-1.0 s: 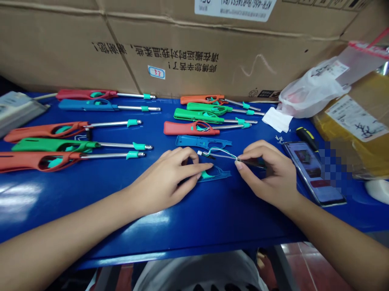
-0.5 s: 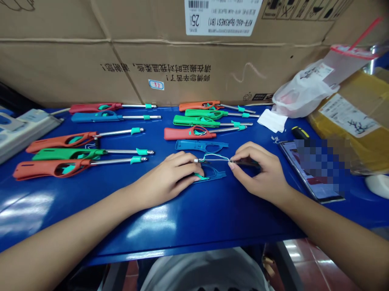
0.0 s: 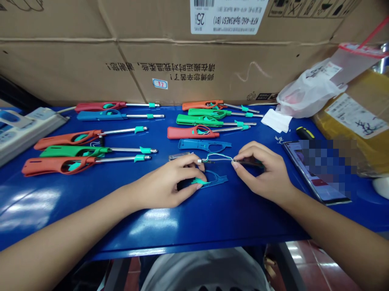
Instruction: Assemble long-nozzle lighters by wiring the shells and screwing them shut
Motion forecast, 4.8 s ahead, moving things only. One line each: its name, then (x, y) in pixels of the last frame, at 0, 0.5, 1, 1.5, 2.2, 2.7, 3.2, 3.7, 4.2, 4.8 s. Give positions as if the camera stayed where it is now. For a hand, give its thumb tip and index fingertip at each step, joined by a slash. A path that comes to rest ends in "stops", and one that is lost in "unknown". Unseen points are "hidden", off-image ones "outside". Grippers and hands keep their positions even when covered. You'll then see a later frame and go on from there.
metal lighter nozzle with wires and igniter: (231, 159) (231, 159) (225, 171) (222, 174) (222, 173) (223, 173) (224, 173) (222, 172) (224, 174) (218, 172)
blue lighter shell half: (201, 183) (200, 182) (199, 181) (198, 180) (197, 178) (197, 178) (198, 177) (196, 176) (198, 177) (200, 176)
teal plastic trigger: (199, 182) (197, 167) stops
left hand: (200, 184)/(209, 184) (196, 171)/(203, 164) (193, 188)/(189, 178) (194, 186)/(188, 176) (195, 186)/(188, 176) (195, 187)/(188, 176) (196, 186)/(189, 175) (194, 183)/(190, 172) (195, 186)/(190, 170) (194, 179)/(200, 178)
right hand: (233, 163)/(236, 165) (234, 163)/(238, 164) (231, 175)/(230, 177) (229, 178)/(227, 182) (238, 174)/(223, 176) (233, 172)/(225, 178) (228, 173)/(226, 177) (231, 173)/(224, 177) (219, 157)/(215, 160) (220, 165)/(215, 169)

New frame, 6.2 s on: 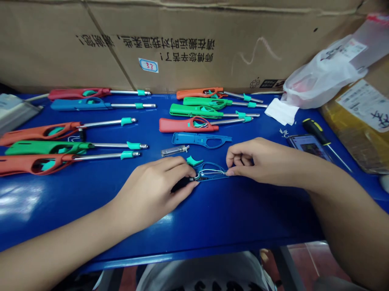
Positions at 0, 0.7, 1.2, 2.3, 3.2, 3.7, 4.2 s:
blue lighter shell half: (200, 176) (200, 177) (200, 177) (206, 174) (211, 172) (215, 175) (200, 179)
left hand: (194, 182)/(193, 179) (198, 177)/(197, 177) (194, 177)/(202, 178) (204, 181)/(211, 168) (206, 186)/(224, 171) (217, 173)/(230, 175) (211, 187)/(221, 174)

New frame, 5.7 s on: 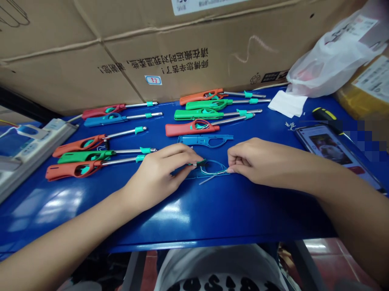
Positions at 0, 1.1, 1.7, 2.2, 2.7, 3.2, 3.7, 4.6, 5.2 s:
blue lighter shell half: (198, 172) (204, 171) (202, 170) (202, 170) (206, 169) (209, 169) (209, 168) (214, 165) (211, 166)
teal plastic trigger: (201, 163) (196, 157) stops
left hand: (194, 165)/(203, 163) (189, 180)/(204, 173) (191, 189)/(201, 167) (188, 187)/(201, 168) (200, 185)/(211, 175) (202, 184)/(209, 177) (204, 179)/(207, 175) (208, 181)/(218, 173) (207, 184)/(215, 175)
right hand: (230, 166)/(238, 173) (232, 166)/(239, 173) (231, 164)/(238, 171) (231, 164)/(237, 172) (231, 164)/(237, 172) (231, 166)/(238, 172) (233, 165)/(236, 171) (230, 166)/(238, 172) (229, 172)/(223, 174)

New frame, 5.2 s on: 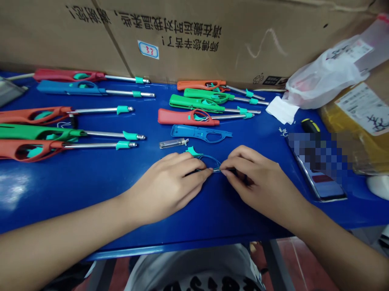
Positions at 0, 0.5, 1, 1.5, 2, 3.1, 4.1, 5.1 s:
blue lighter shell half: (209, 163) (208, 164) (209, 164) (208, 163) (210, 163) (204, 173) (205, 174) (205, 177)
left hand: (204, 182)/(213, 174) (204, 182)/(213, 174) (203, 182)/(213, 176) (206, 182)/(217, 174) (205, 180)/(216, 173) (211, 173)/(213, 173) stops

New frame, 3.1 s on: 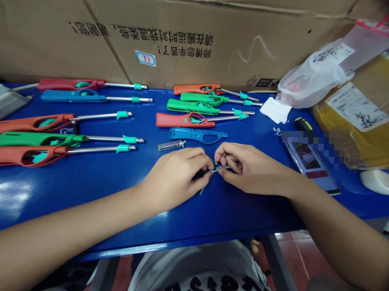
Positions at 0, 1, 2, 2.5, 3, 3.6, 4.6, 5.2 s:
left hand: (208, 172)/(209, 172) (210, 172)/(210, 171) (210, 174)/(210, 173) (209, 172)/(209, 173) (209, 174)/(210, 173) (211, 176)/(210, 172) (210, 174)/(213, 172) (193, 176)/(195, 173)
right hand: (223, 171)/(220, 167) (221, 172)/(221, 172) (225, 170)/(221, 170) (223, 171)/(222, 170) (223, 170)/(221, 169) (222, 168)/(221, 169) (220, 153)/(214, 157) (219, 168)/(217, 169)

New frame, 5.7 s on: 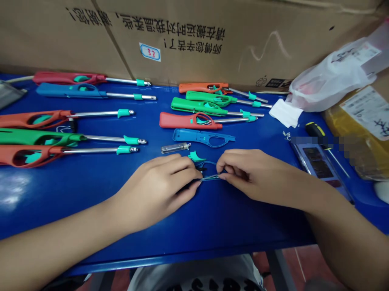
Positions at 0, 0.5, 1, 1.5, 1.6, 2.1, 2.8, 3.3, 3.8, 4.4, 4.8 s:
left hand: (197, 183)/(202, 181) (197, 184)/(201, 178) (195, 184)/(200, 182) (194, 184)/(200, 179) (193, 184)/(201, 178) (199, 190)/(209, 185) (199, 190)/(210, 185) (198, 191)/(212, 185) (198, 191)/(211, 186) stops
right hand: (226, 175)/(223, 178) (221, 174)/(221, 177) (217, 172)/(223, 177) (225, 173)/(219, 172) (226, 171)/(220, 172) (226, 171)/(223, 173) (231, 174)/(224, 177) (231, 175)/(222, 176) (227, 170)/(224, 175) stops

